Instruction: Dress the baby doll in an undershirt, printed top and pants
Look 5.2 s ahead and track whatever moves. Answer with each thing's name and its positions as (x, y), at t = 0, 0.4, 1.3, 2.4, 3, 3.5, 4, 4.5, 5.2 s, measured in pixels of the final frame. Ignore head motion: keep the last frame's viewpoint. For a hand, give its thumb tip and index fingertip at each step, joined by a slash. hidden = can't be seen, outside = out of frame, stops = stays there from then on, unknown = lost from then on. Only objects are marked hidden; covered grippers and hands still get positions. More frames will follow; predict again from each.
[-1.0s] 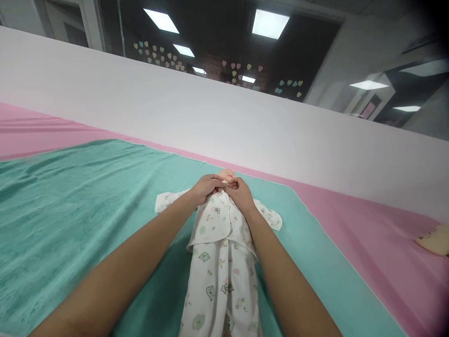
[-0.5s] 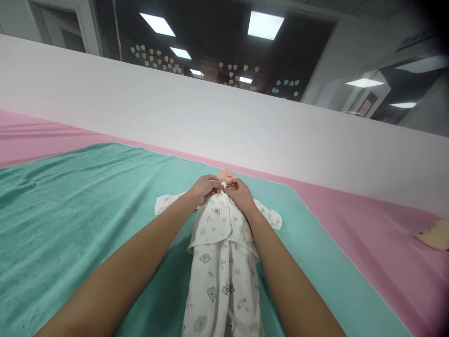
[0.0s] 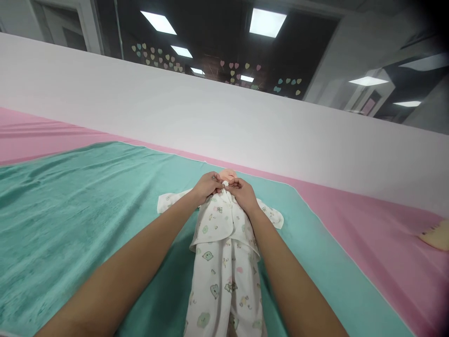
left hand: (224, 187)/(220, 181) (227, 184)/(222, 182) (226, 187)/(221, 183) (228, 194)/(230, 195) (232, 192)/(229, 195) (230, 192)/(229, 194) (230, 190)/(229, 193) stops
right hand: (226, 187)/(229, 185) (226, 187)/(229, 187) (227, 185)/(228, 189) (225, 205)/(230, 202) (237, 194)/(235, 197) (237, 196)/(234, 193) (235, 198)/(230, 201) (235, 197)/(230, 196) (230, 186)/(227, 185)

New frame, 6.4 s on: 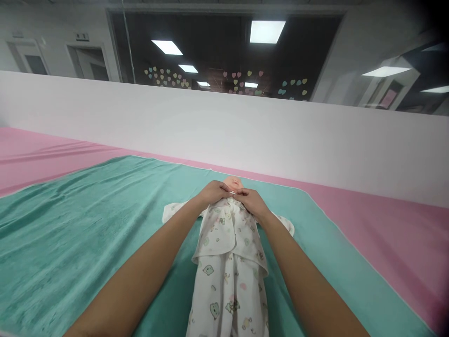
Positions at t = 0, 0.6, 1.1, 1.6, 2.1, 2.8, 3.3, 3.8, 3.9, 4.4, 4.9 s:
baby doll in white printed top and pants: (230, 250) (230, 249) (231, 250) (231, 249) (231, 249) (230, 250) (232, 256) stops
left hand: (233, 195)/(231, 195) (232, 193)/(231, 193) (234, 193)/(232, 188) (233, 194)/(235, 192) (236, 195)/(238, 193) (232, 193)/(242, 197) (225, 205)/(234, 203) (236, 224)/(232, 225) (236, 224)/(232, 225) (233, 221)/(233, 224) (232, 220)/(232, 222)
right hand: (235, 196)/(234, 198) (235, 196)/(235, 193) (235, 196)/(237, 192) (235, 197)/(239, 193) (237, 193)/(239, 193) (242, 194)/(242, 192) (245, 230)/(244, 228) (234, 258)/(235, 237) (235, 270)/(235, 241) (256, 245)/(245, 241) (240, 229)/(239, 232)

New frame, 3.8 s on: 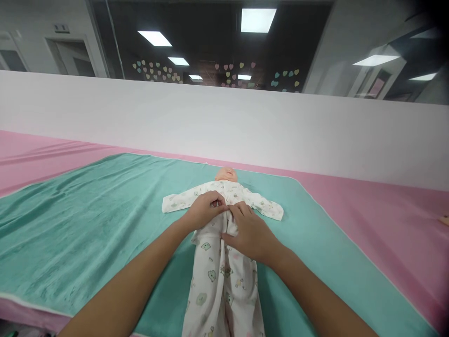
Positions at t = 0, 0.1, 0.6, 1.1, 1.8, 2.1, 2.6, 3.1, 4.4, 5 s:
left hand: (228, 206)/(225, 208) (228, 207)/(225, 208) (226, 203)/(226, 207) (225, 203)/(226, 206) (227, 201)/(228, 202) (227, 202)/(228, 203) (227, 202)/(229, 204) (227, 202)/(228, 201) stops
right hand: (227, 235)/(228, 218) (228, 244)/(228, 221) (246, 222)/(237, 220) (232, 211)/(232, 214) (235, 208)/(230, 209) (234, 213)/(228, 213) (235, 213)/(228, 213) (236, 212)/(231, 211) (237, 206)/(232, 210) (232, 213)/(233, 213)

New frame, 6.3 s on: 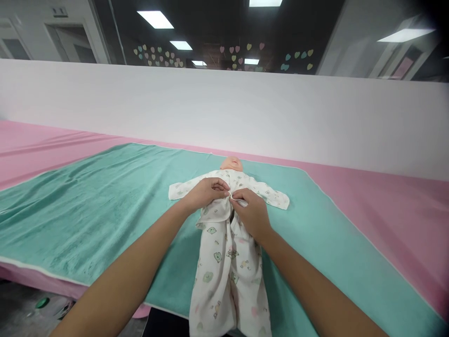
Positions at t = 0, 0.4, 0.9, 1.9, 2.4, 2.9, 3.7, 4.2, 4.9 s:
left hand: (230, 194)/(230, 191) (231, 193)/(228, 194) (232, 193)/(229, 197) (230, 193)/(231, 189) (221, 189)/(229, 193) (197, 183)/(197, 179) (168, 181)/(166, 180) (168, 190)/(169, 186) (201, 238)/(202, 242)

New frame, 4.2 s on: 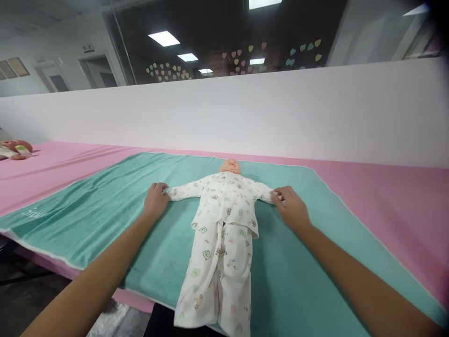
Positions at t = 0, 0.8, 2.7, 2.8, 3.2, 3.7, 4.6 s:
baby doll in white printed top and pants: (225, 222) (224, 225) (224, 223) (227, 216) (238, 192) stops
left hand: (168, 194)/(169, 190) (189, 237)/(192, 241) (206, 193)/(212, 201) unknown
right hand: (276, 197)/(274, 195) (260, 244)/(256, 245) (247, 195)/(243, 196) unknown

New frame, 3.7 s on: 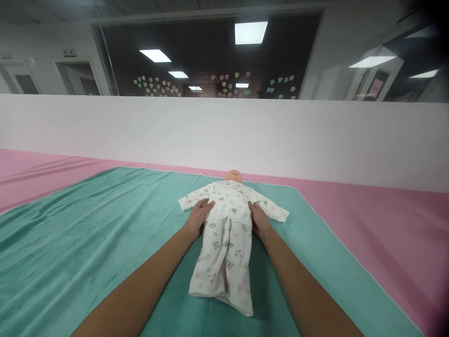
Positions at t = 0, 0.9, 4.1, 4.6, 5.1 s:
left hand: (213, 201)/(210, 198) (143, 210)/(143, 201) unknown

